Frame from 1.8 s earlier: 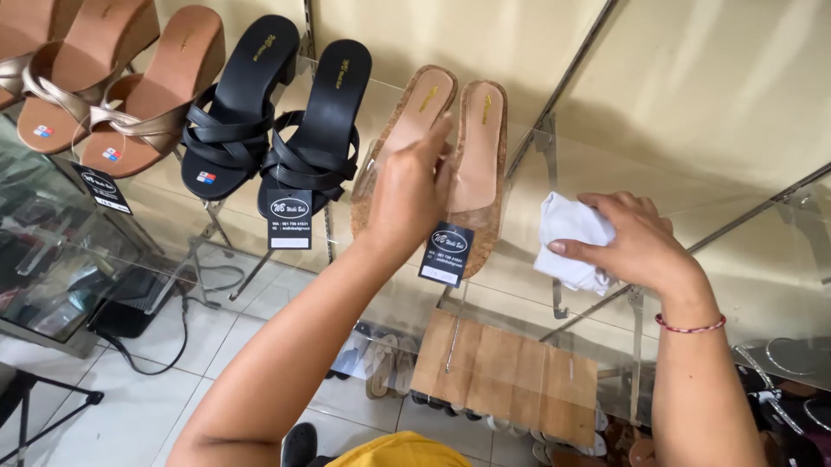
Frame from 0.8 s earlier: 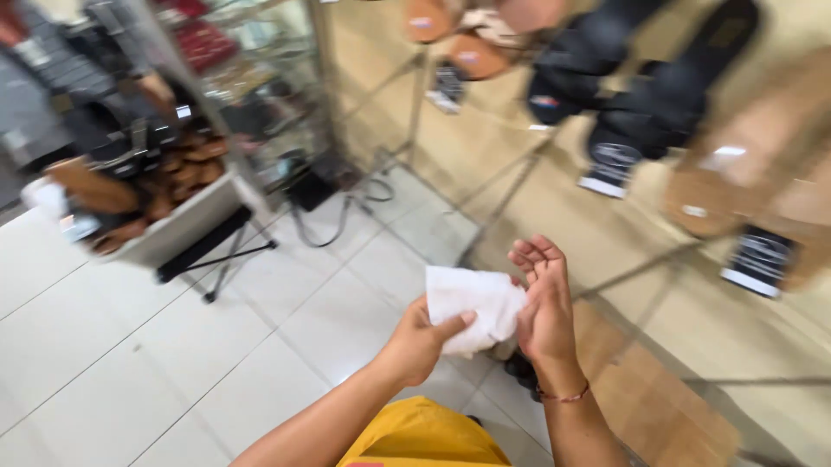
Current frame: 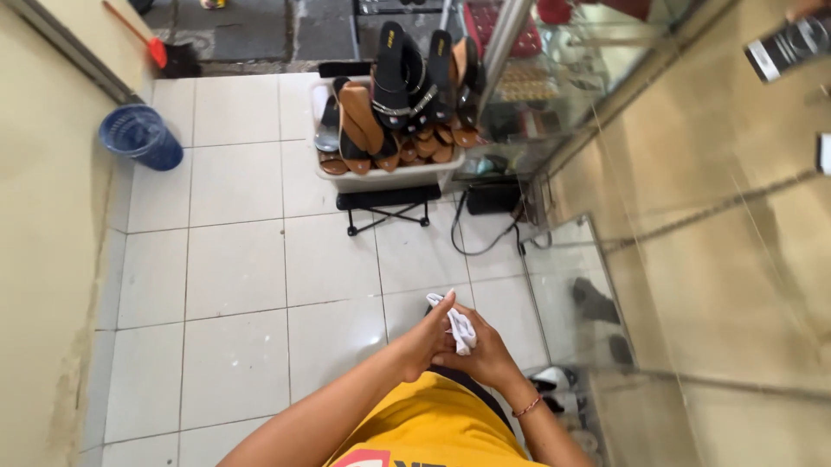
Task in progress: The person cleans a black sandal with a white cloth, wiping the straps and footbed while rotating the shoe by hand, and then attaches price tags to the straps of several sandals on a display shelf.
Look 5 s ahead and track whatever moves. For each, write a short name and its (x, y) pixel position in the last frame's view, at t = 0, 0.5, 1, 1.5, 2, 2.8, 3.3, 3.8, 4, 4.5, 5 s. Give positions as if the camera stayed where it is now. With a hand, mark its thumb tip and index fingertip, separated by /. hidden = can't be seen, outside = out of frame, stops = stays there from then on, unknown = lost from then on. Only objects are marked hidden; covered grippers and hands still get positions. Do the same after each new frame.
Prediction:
white cloth: (456, 326) (431, 210) (369, 158) (368, 74) (401, 6) (405, 146) (537, 235) (545, 283) (527, 287) (571, 328) (618, 394)
black sandal with rhinestone straps: (390, 78) (390, 78) (371, 89) (372, 33) (375, 69) (445, 102) (478, 172) (521, 278) (527, 301) (540, 321) (559, 276)
left hand: (449, 297)/(470, 326) (410, 207)/(420, 219) (345, 175)/(355, 184) (349, 120)/(344, 116) (370, 87)/(395, 101) (418, 73)/(454, 119) (488, 162)/(495, 195) (499, 318)/(527, 302) (510, 332)/(534, 318) (523, 349)/(546, 338) (559, 287)/(571, 296)
right hand: (434, 363)/(445, 306) (435, 214)/(429, 207) (384, 154)/(380, 150) (371, 77)/(372, 68) outside (393, 162)/(395, 134) (541, 234)/(535, 213) (529, 298)/(542, 274) (511, 309)/(526, 283) (547, 343)/(563, 319) (614, 390)/(622, 367)

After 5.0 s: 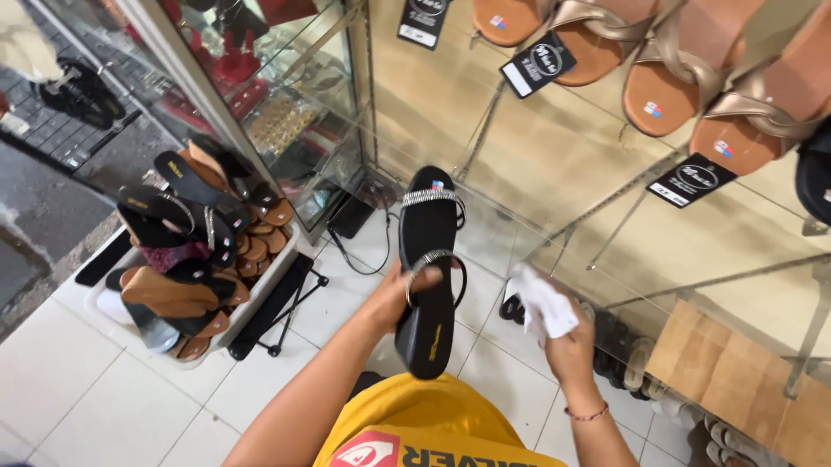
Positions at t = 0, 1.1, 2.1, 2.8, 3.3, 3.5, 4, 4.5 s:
white cloth: (543, 304) (465, 297) (470, 307) (491, 326) (525, 286) (555, 279) (543, 270) (519, 299)
black sandal with rhinestone straps: (427, 272) (418, 226) (434, 296) (447, 310) (446, 307) (449, 302) (451, 311) (441, 303)
left hand: (436, 277)/(453, 267) (414, 216)/(407, 202) (435, 266)/(474, 255) (449, 289)/(477, 299) (453, 304)/(470, 297) (452, 301)/(467, 291) (458, 307)/(467, 293) (425, 265)/(455, 281)
right hand: (538, 303)/(529, 282) (454, 330)/(438, 306) (466, 362)/(449, 327) (481, 358)/(491, 320) (534, 315)/(510, 281) (546, 294)/(550, 267) (535, 281)/(545, 252) (499, 317)/(512, 284)

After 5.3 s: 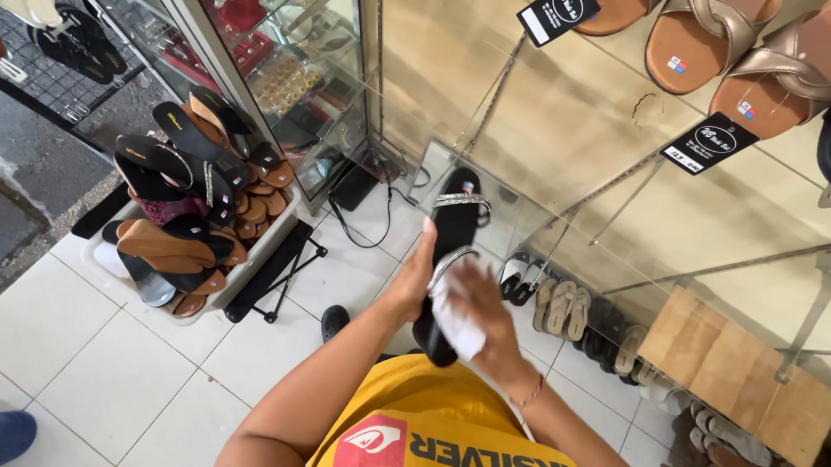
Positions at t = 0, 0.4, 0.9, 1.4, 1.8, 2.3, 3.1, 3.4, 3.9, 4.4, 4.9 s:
white cloth: (457, 315) (479, 284) (499, 317) (476, 318) (469, 288) (479, 277) (497, 283) (494, 254) (469, 281) (474, 310) (513, 278)
black sandal with rhinestone straps: (449, 263) (424, 232) (415, 237) (438, 263) (457, 299) (452, 297) (452, 296) (459, 288) (461, 259) (461, 266) (469, 305)
left hand: (423, 222)/(465, 241) (415, 205)/(400, 194) (378, 194)/(416, 207) (412, 217)/(453, 237) (475, 320)/(476, 277) (459, 332)/(470, 284) (470, 331)/(442, 286) (447, 320)/(460, 291) (430, 274)/(460, 265) (447, 281)/(456, 270) (468, 333)/(462, 294)
right hand: (450, 329)/(448, 302) (475, 303)/(477, 273) (494, 310)/(496, 284) (469, 334)/(463, 307) (466, 315)/(460, 296) (467, 289)/(472, 264) (499, 282)/(497, 264) (487, 270)/(490, 244) (468, 318)/(467, 297) (467, 342)/(464, 321) (515, 295)/(510, 262)

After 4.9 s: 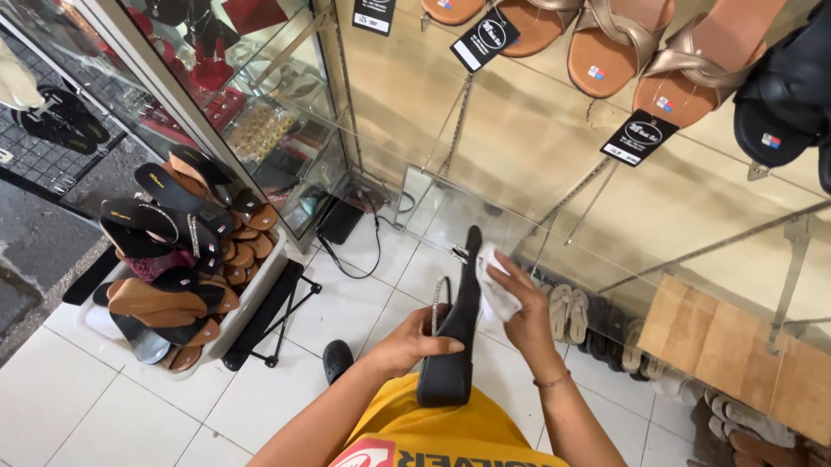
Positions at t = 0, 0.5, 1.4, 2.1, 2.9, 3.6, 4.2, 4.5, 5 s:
white cloth: (495, 285) (434, 366) (447, 325) (431, 345) (472, 315) (483, 289) (508, 325) (529, 268) (546, 261)
black sandal with rhinestone straps: (457, 318) (433, 287) (439, 294) (448, 279) (466, 314) (457, 321) (439, 298) (462, 317) (457, 315)
left hand: (457, 345)/(451, 308) (439, 319)/(424, 294) (420, 288)/(445, 296) (420, 269)/(449, 286) (457, 338)/(459, 290) (445, 346)/(456, 304) (427, 331)/(437, 283) (445, 356)/(460, 299) (445, 350)/(455, 292)
right hand: (499, 302)/(489, 270) (441, 400)/(429, 378) (441, 356)/(435, 338) (440, 382)/(422, 365) (489, 364)/(474, 335) (482, 312)/(477, 288) (496, 345)/(492, 322) (525, 287)/(524, 263) (537, 282)/(532, 259)

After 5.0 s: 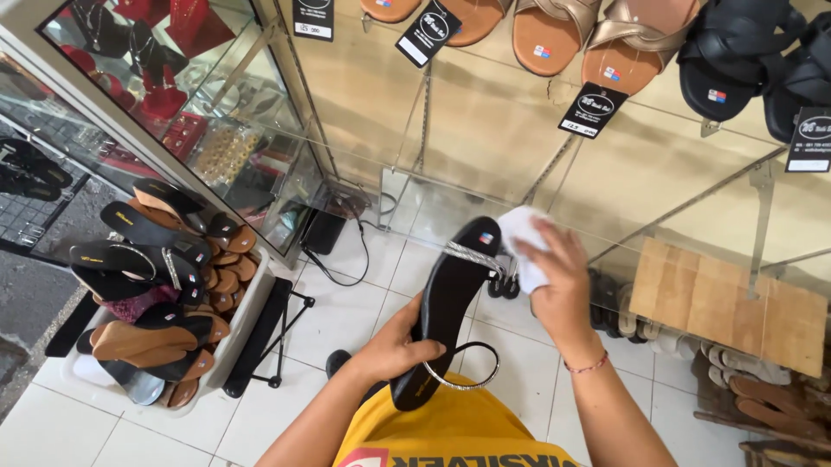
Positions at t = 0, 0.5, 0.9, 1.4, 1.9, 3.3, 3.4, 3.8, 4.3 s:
white cloth: (526, 244) (462, 309) (464, 281) (470, 278) (479, 263) (474, 339) (448, 356) (498, 399) (627, 443)
black sandal with rhinestone straps: (448, 311) (448, 307) (443, 299) (460, 310) (454, 295) (487, 308) (501, 290) (545, 323) (626, 389)
left hand: (441, 348)/(443, 288) (446, 343)/(441, 286) (443, 341)/(441, 284) (454, 339)/(462, 305) (439, 321)/(461, 292) (481, 273)/(500, 301) (485, 273)/(504, 303) (533, 300)/(552, 329) (628, 370)/(636, 370)
right hand: (520, 266)/(512, 244) (465, 341)/(447, 326) (461, 318)/(451, 299) (467, 310)/(456, 286) (466, 294)/(461, 270) (455, 355)/(468, 326) (435, 387)/(441, 353) (475, 428)/(483, 395) (608, 456)/(626, 434)

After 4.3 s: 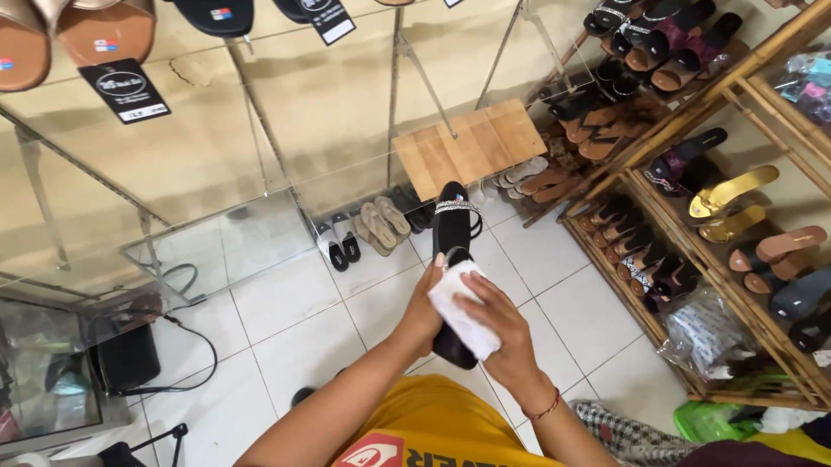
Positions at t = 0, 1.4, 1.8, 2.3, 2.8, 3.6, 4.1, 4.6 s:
white cloth: (462, 309) (541, 165) (551, 118) (676, 48) (723, 14) outside (592, 62) (542, 148)
black sandal with rhinestone straps: (452, 272) (516, 127) (532, 107) (610, 22) (644, 0) outside outside outside
left hand: (438, 257)/(453, 254) (507, 136)/(524, 151) (509, 113)/(521, 128) (578, 103)/(539, 43) (588, 78)/(585, 22) (519, 79)/(493, 40) outside outside
right hand: (460, 329)/(456, 303) (531, 194)/(531, 166) (556, 142)/(551, 118) (671, 17)/(650, 24) (702, 32)/(658, 44) outside (588, 64)/(552, 43) (549, 140)/(523, 136)

